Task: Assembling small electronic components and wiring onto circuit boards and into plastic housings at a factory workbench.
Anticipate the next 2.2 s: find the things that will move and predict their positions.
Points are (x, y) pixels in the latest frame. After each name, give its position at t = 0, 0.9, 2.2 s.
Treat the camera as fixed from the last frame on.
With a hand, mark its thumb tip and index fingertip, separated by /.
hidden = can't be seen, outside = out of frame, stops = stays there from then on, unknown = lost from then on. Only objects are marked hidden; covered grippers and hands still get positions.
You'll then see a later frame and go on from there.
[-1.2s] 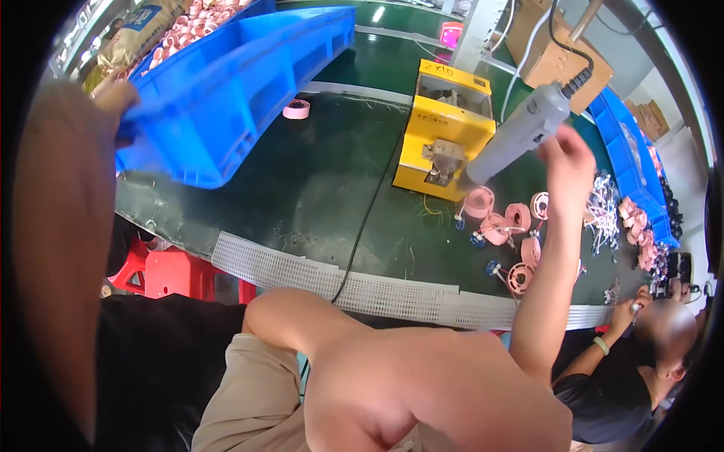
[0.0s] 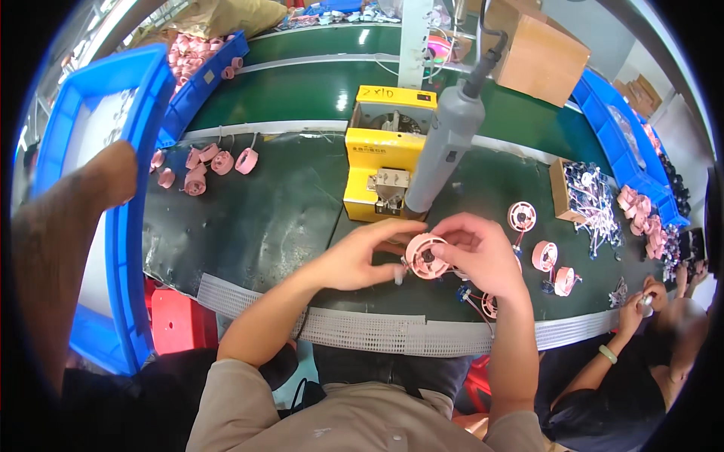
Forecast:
pink round plastic housing with wired circuit board: (427, 255) (348, 239) (347, 235)
left hand: (402, 271)/(425, 225) (356, 270)/(363, 218) (335, 227)/(360, 209)
right hand: (435, 246)/(435, 235) (382, 241)/(382, 231) (378, 252)/(381, 235)

